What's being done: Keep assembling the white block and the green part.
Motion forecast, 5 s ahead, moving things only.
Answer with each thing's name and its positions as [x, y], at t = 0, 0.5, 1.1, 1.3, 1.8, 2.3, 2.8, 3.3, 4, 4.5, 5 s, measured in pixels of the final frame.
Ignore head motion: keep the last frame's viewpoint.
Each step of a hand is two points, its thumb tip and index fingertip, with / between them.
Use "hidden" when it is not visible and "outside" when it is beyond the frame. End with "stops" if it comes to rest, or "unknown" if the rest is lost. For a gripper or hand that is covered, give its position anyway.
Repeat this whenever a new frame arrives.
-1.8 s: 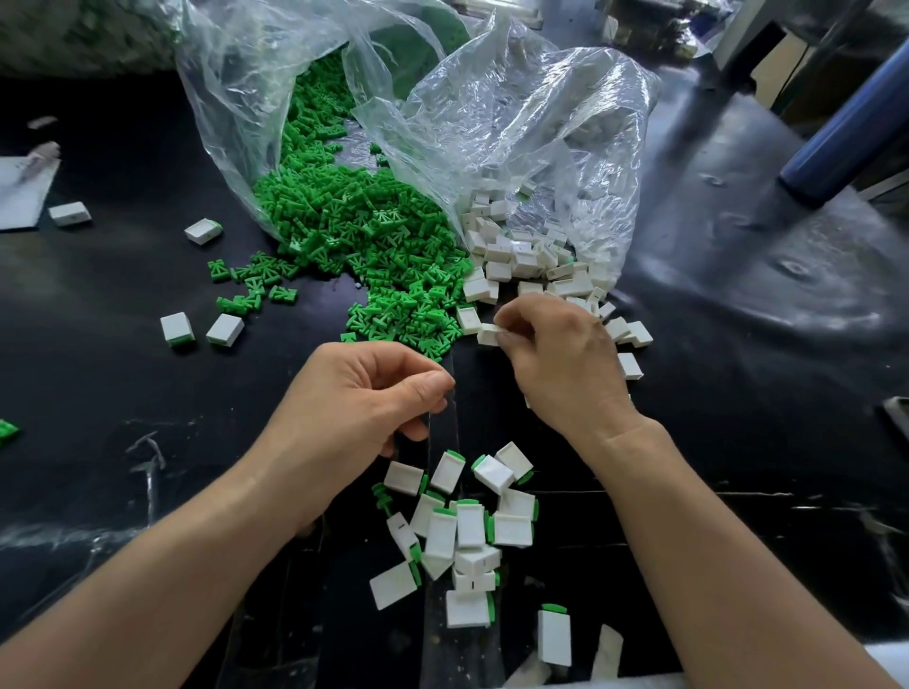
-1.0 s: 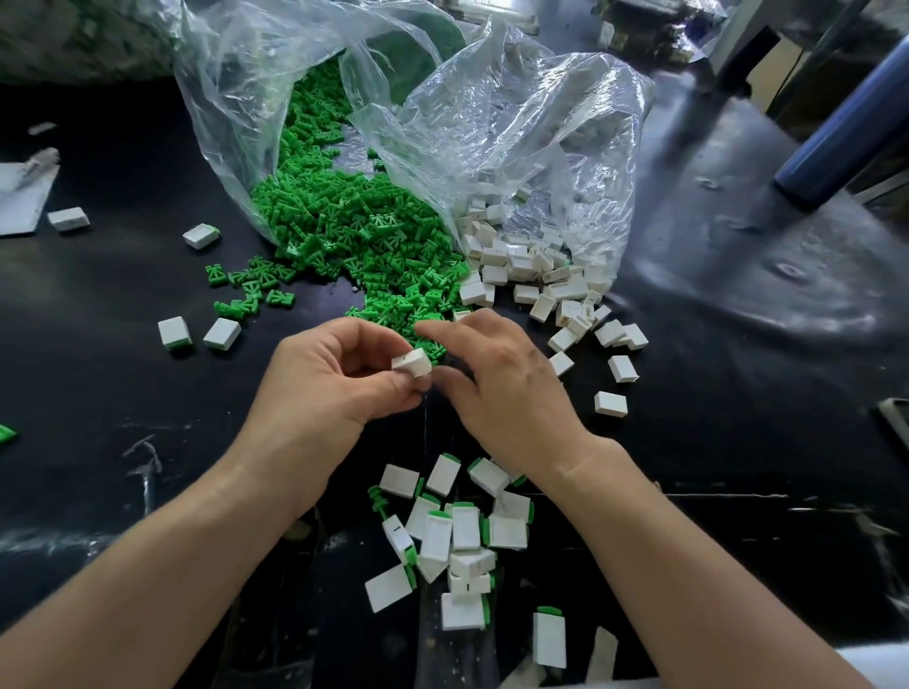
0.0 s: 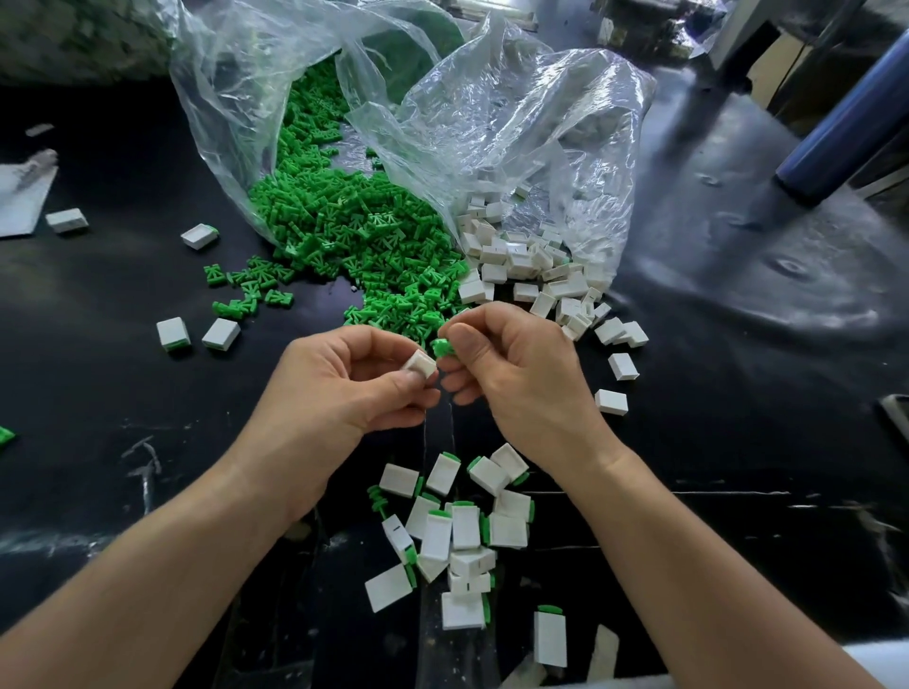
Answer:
green plastic clip: [442, 347] [430, 361] [431, 366] [431, 376] [441, 346] [442, 367] hidden hidden [425, 356] hidden hidden
left hand: [433, 375]/[432, 362] [434, 375]/[435, 366] [433, 379]/[440, 378] [439, 391]/[440, 393] [434, 370]/[441, 358] [446, 385]/[465, 364] [443, 385]/[462, 368] [442, 395]/[457, 376] [431, 379]/[463, 358] [431, 379]/[459, 366] [437, 397]/[459, 369]
right hand: [444, 325]/[438, 339] [431, 343]/[415, 354] [434, 353]/[451, 383] [432, 368]/[446, 397] [453, 312]/[441, 386] [432, 317]/[403, 409] [418, 325]/[374, 391] [416, 339]/[369, 379] [418, 343]/[414, 394] [414, 336]/[395, 412] [412, 333]/[373, 372]

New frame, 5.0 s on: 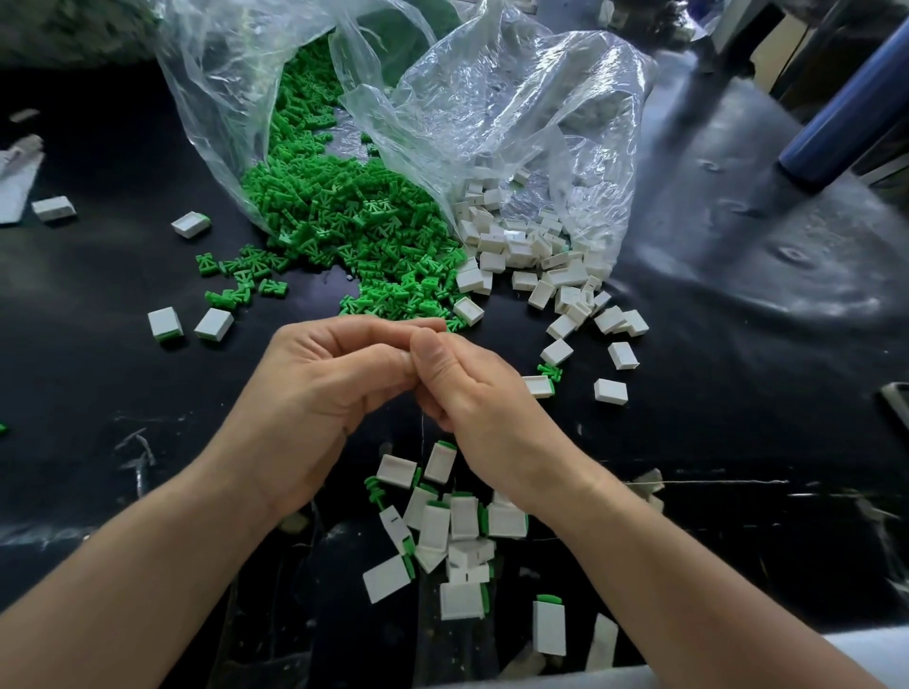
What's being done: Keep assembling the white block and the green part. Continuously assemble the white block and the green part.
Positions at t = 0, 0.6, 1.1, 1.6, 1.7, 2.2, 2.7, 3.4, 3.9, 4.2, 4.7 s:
white plastic block: hidden [494, 467] [472, 478] stops
white plastic block: [467, 310] [467, 310] [485, 327] [422, 377] [429, 377] [420, 371] [417, 365] [414, 362] [413, 364] [421, 391] [426, 366]
green plastic clip: hidden hidden hidden hidden hidden [441, 342] [449, 348] [430, 355] [425, 359] [425, 362] [425, 367]
left hand: [434, 387]/[456, 359] [494, 463]/[507, 422] [474, 404]/[488, 394] [439, 385]/[452, 354] [437, 383]/[442, 363] [429, 383]/[427, 368] [425, 381]/[423, 363] [424, 374]/[430, 355] [429, 370]/[432, 367] [437, 403]/[439, 405] [431, 376]/[434, 367]
right hand: [408, 322]/[370, 362] [492, 315]/[480, 280] [473, 322]/[467, 296] [405, 342]/[422, 357] [420, 324]/[442, 359] [443, 342]/[422, 311] [445, 339]/[433, 333] [426, 350]/[419, 350] [428, 349]/[432, 383] [427, 378]/[445, 398] [429, 351]/[441, 384]

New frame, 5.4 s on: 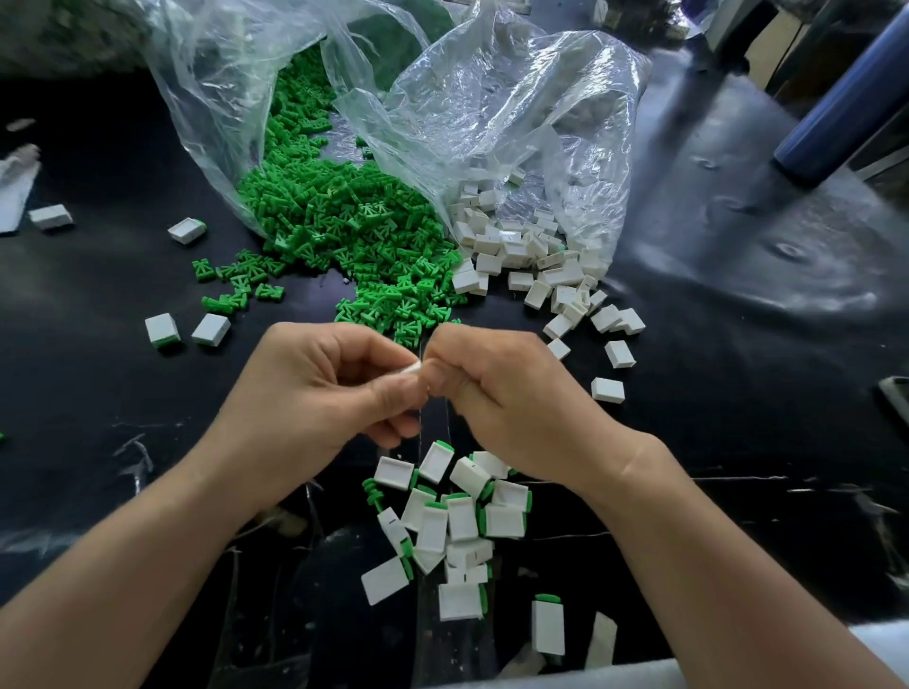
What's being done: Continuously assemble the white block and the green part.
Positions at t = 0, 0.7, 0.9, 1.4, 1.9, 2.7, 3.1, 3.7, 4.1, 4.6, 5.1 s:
white plastic block: [411, 368] [418, 360] [421, 358] hidden hidden hidden hidden hidden [523, 588] stops
green plastic clip: hidden hidden [428, 353] hidden hidden hidden hidden hidden [539, 570] stops
white plastic block: [466, 280] [466, 280] [466, 280] [466, 280] [466, 280] [466, 280] [466, 280] [466, 280] [455, 310] [441, 347] [422, 380]
left hand: [435, 392]/[435, 383] [432, 376]/[452, 368] [448, 381]/[459, 355] [438, 394]/[456, 366] [441, 391]/[450, 364] [420, 374]/[451, 360] [419, 373]/[454, 354] [479, 460]/[492, 421] [468, 409]/[485, 399] [434, 384]/[436, 333] [427, 389]/[438, 362]
right hand: [419, 363]/[432, 395] [408, 322]/[376, 393] [425, 316]/[392, 395] [404, 338]/[386, 401] [393, 344]/[386, 393] [400, 339]/[367, 358] [402, 333]/[365, 359] [471, 320]/[468, 307] [440, 323]/[445, 257] [429, 338]/[443, 344] [455, 329]/[450, 299]

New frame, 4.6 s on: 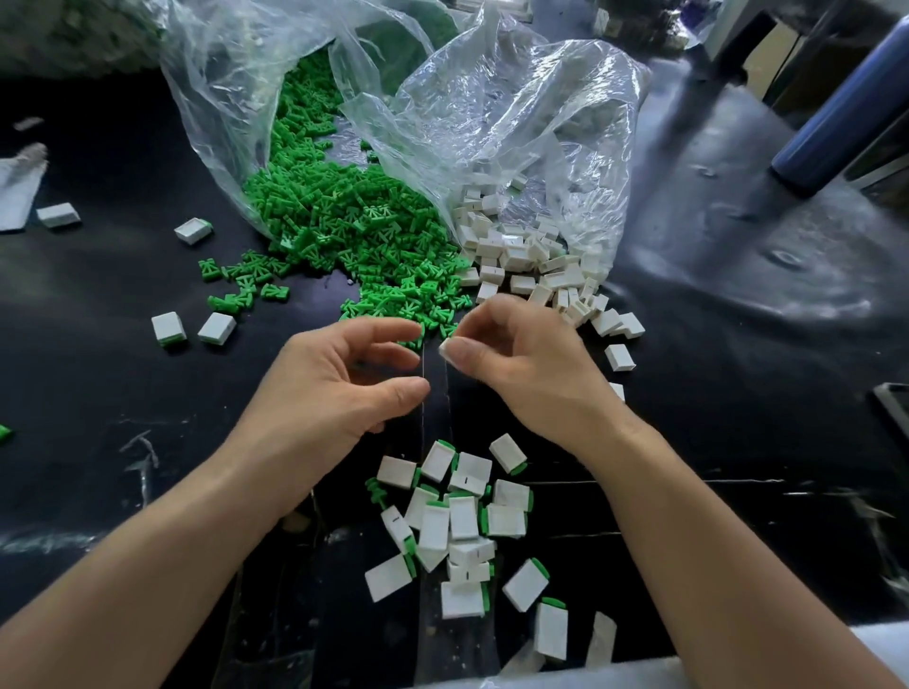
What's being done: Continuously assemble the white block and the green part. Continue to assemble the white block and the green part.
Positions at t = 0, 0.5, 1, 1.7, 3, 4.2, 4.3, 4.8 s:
white plastic block: [446, 348] [428, 380] [424, 373] [416, 362] [418, 387] hidden hidden hidden
green plastic clip: hidden hidden [461, 333] [435, 346] [424, 382] hidden hidden hidden
left hand: [438, 384]/[440, 335] [431, 390]/[442, 362] [428, 385]/[434, 371] [428, 373]/[422, 363] [429, 397]/[430, 400] [440, 379]/[456, 364] [436, 383]/[457, 367] [436, 386]/[461, 377]
right hand: [433, 339]/[447, 345] [458, 331]/[453, 301] [450, 337]/[438, 318] [434, 345]/[435, 339] [421, 371]/[433, 388] [413, 328]/[401, 399] [393, 343]/[397, 385] [426, 328]/[395, 395]

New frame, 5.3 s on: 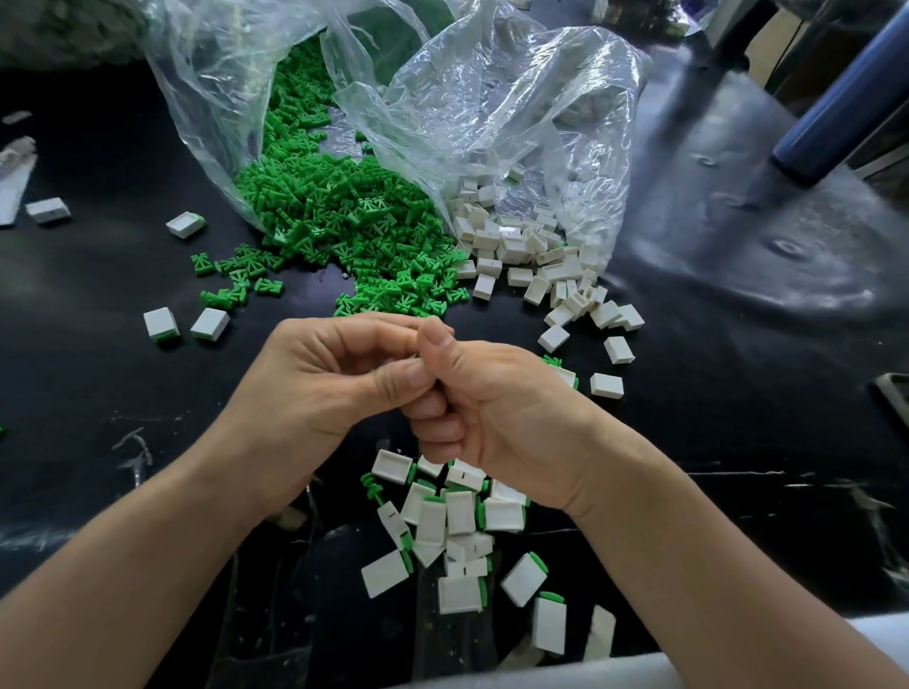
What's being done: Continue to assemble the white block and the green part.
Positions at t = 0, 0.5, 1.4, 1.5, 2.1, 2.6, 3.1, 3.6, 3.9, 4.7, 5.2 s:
white plastic block: hidden [417, 365] [411, 356] [413, 358] [421, 360] [413, 353] [424, 363] [418, 367] [421, 376] [429, 402] [479, 496]
green plastic clip: hidden [427, 359] [420, 346] [422, 349] [426, 354] [426, 353] [426, 352] [415, 353] [422, 362] [442, 387] [460, 504]
left hand: [433, 372]/[455, 361] [427, 388]/[445, 369] [432, 379]/[451, 365] [434, 380]/[452, 362] [434, 377]/[449, 367] [430, 373]/[450, 351] [412, 367]/[448, 352] [421, 366]/[459, 357] [415, 370]/[454, 359] [452, 397]/[463, 374] [458, 397]/[471, 409]
right hand: [416, 322]/[376, 374] [425, 315]/[378, 353] [418, 312]/[378, 375] [417, 311]/[374, 366] [423, 311]/[358, 348] [417, 329]/[342, 373] [413, 314]/[390, 377] [410, 326]/[378, 390] [400, 329]/[397, 392] [434, 328]/[451, 274] [423, 339]/[460, 270]

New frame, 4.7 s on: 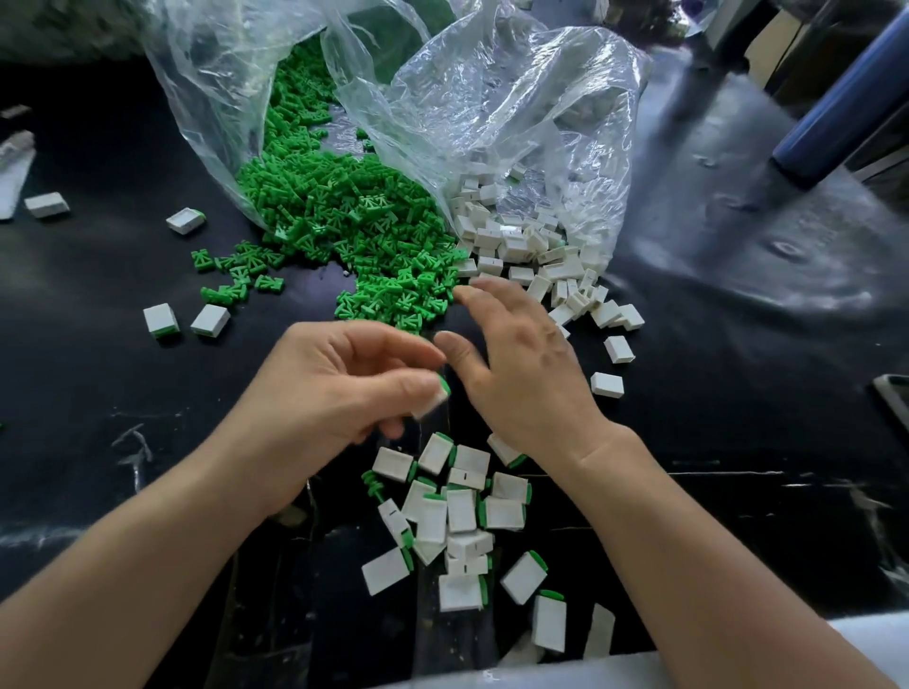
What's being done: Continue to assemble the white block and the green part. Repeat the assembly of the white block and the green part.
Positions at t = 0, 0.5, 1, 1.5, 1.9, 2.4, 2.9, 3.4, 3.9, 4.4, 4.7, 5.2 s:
white plastic block: [430, 399] [480, 494] stops
green plastic clip: [443, 385] [460, 501] stops
white plastic block: hidden hidden [444, 367] [407, 370] [411, 370] [410, 369] [407, 359] [411, 361] [409, 357] [413, 374] [415, 397] [427, 353]
green plastic clip: hidden hidden hidden hidden hidden [462, 344] [455, 326] [429, 350] [423, 351] [422, 369] [423, 396] [442, 346]
left hand: [454, 394]/[465, 371] [460, 394]/[473, 407] [431, 383]/[435, 333] [430, 386]/[435, 361] [420, 387]/[436, 360] [417, 382]/[436, 357] [418, 378]/[422, 348] [429, 371]/[425, 356] [423, 366]/[423, 353] [430, 384]/[435, 384] [429, 405]/[438, 408] [435, 378]/[452, 353]
right hand: [435, 326]/[452, 272] [424, 337]/[461, 269] [441, 342]/[429, 340] [409, 343]/[425, 270] [452, 337]/[436, 329] [448, 350]/[452, 330] [446, 331]/[416, 318] [431, 341]/[409, 334] [422, 346]/[428, 371] [424, 362]/[438, 398] [424, 387]/[443, 405] [460, 292]/[416, 376]

